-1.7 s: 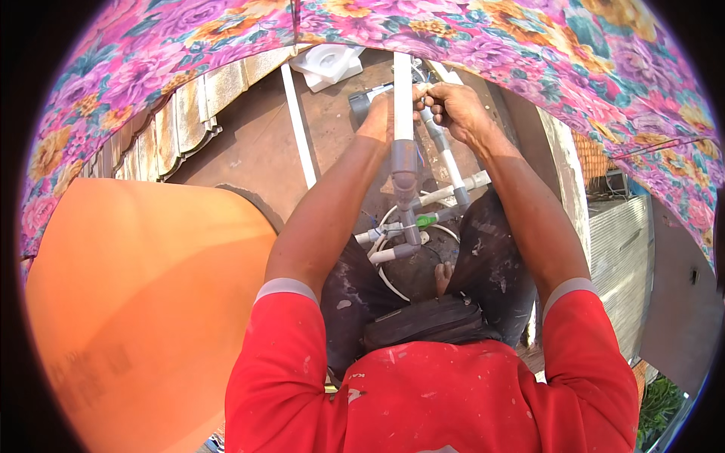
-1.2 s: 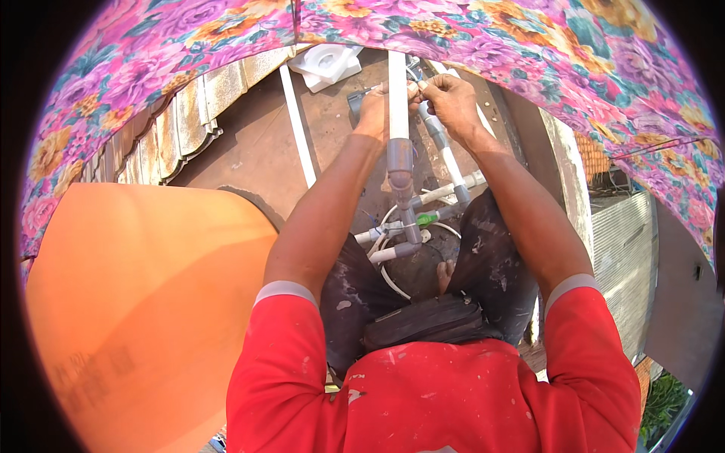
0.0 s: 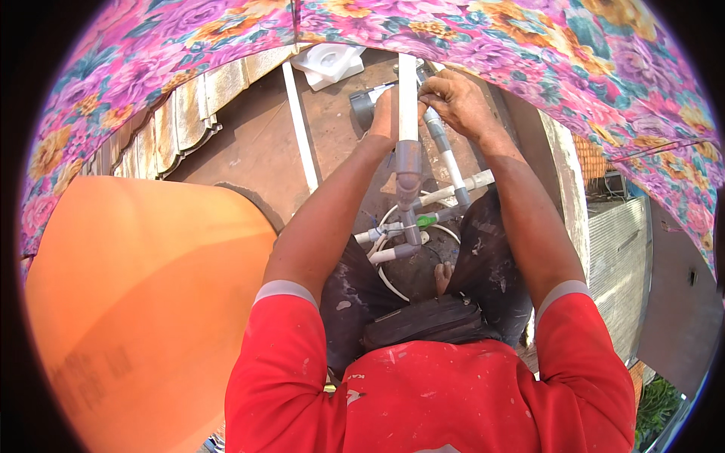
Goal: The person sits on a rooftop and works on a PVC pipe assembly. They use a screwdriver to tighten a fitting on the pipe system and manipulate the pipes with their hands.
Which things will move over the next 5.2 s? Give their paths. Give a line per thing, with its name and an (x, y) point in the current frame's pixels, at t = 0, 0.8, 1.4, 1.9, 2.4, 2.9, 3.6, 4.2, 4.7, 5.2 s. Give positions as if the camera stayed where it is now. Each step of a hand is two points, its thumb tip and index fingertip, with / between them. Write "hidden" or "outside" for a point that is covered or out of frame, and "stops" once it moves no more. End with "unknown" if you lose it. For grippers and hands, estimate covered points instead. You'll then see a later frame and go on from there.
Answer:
left hand: (423, 105)/(419, 102) (417, 87)/(411, 84) (413, 84)/(412, 83) (415, 83)/(414, 84) (420, 93)/(418, 92) (411, 85)/(412, 85) (421, 89)/(421, 91) (408, 88)/(408, 86) (412, 89)/(413, 86) (413, 95)/(416, 91)

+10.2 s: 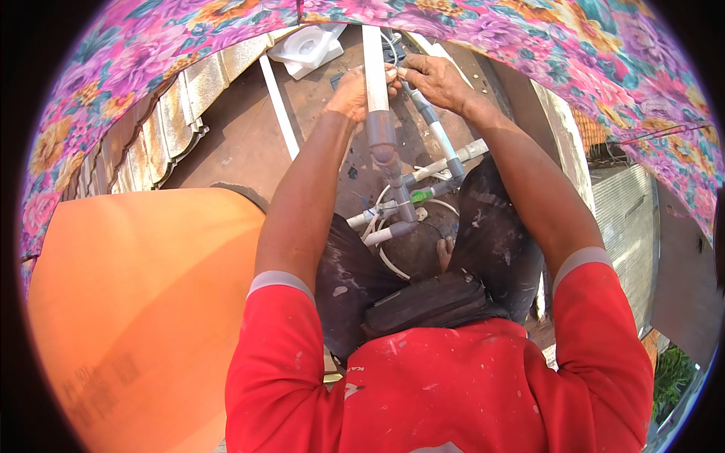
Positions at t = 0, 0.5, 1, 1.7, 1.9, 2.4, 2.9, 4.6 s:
black electrical tape roll: hidden hidden hidden hidden hidden (431, 309) (431, 309) (506, 253)
left hand: (393, 70)/(394, 65) (393, 61)/(394, 64) (386, 61)/(386, 65) (382, 58)/(380, 64) (389, 59)/(387, 64) (383, 63)/(382, 64) (351, 70)/(357, 66) (460, 219)/(464, 210)
right hand: (405, 73)/(408, 75) (436, 85)/(441, 79) (593, 189)/(574, 158) (460, 316)/(462, 322) (460, 313)/(461, 314) (548, 191)/(542, 198) (458, 271)/(457, 262) (507, 217)/(500, 206)

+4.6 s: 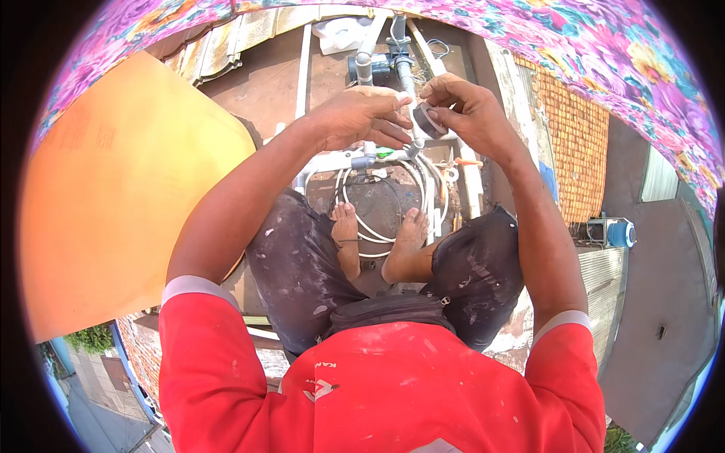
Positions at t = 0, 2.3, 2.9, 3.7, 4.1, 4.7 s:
black electrical tape roll: (429, 120) (460, 5) (397, 70) (403, 80) stops
right hand: (437, 112)/(433, 105) (478, 24)/(472, 21) (395, 83)/(400, 82) (398, 87)/(408, 87) (407, 82)/(408, 85) (396, 92)/(396, 96)

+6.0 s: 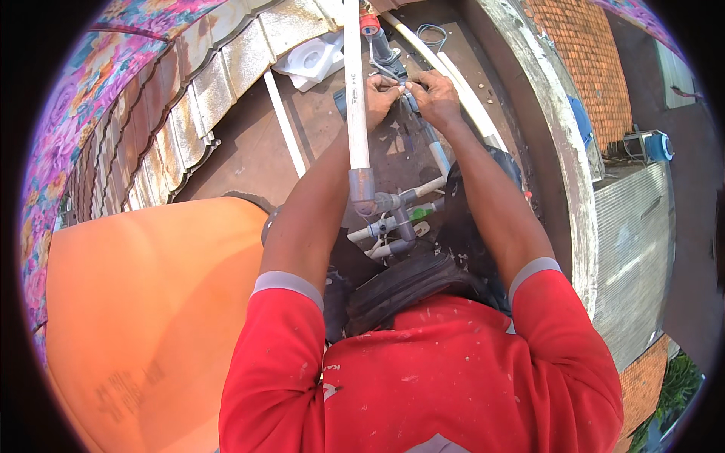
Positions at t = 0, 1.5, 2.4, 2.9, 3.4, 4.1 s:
black electrical tape roll: (412, 100) (406, 106) hidden hidden (416, 90) (382, 107)
pump electrical cable with spliced wires: (402, 87) (389, 91) (391, 82) (388, 79) (392, 81) (386, 80)
left hand: (399, 86)/(399, 86) (387, 85)/(388, 85) (402, 88)/(391, 58) (391, 81)/(390, 69) (389, 77)/(390, 73) (385, 77)/(385, 74)

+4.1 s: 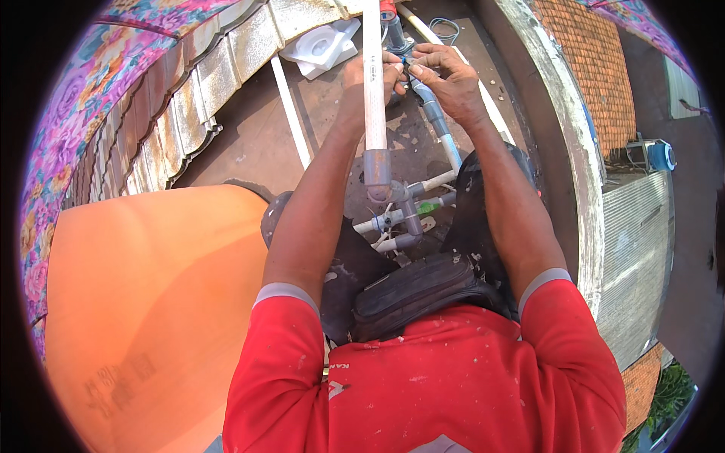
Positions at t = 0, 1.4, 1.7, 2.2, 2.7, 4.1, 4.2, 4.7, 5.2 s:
black electrical tape roll: (395, 95) (417, 71) (414, 81) (417, 79) (424, 82) (430, 79) (429, 81) (421, 80) hidden
pump electrical cable with spliced wires: (404, 65) (403, 78) (400, 79) (396, 74) (405, 72) (406, 75) stops
left hand: (400, 65)/(400, 62) (396, 72)/(393, 72) (391, 74)/(388, 70) (397, 81)/(394, 69) (403, 76)/(399, 68) (410, 74)/(414, 81) (411, 81)/(408, 85) (405, 76)/(403, 83) (404, 74)/(400, 73)
right hand: (415, 69)/(416, 63) (408, 80)/(413, 70) (407, 95)/(408, 86) (424, 62)/(414, 65) (423, 59)/(414, 63) (437, 52)/(427, 61) (434, 53)/(424, 63) (418, 80)/(419, 79) (407, 81)/(412, 82)

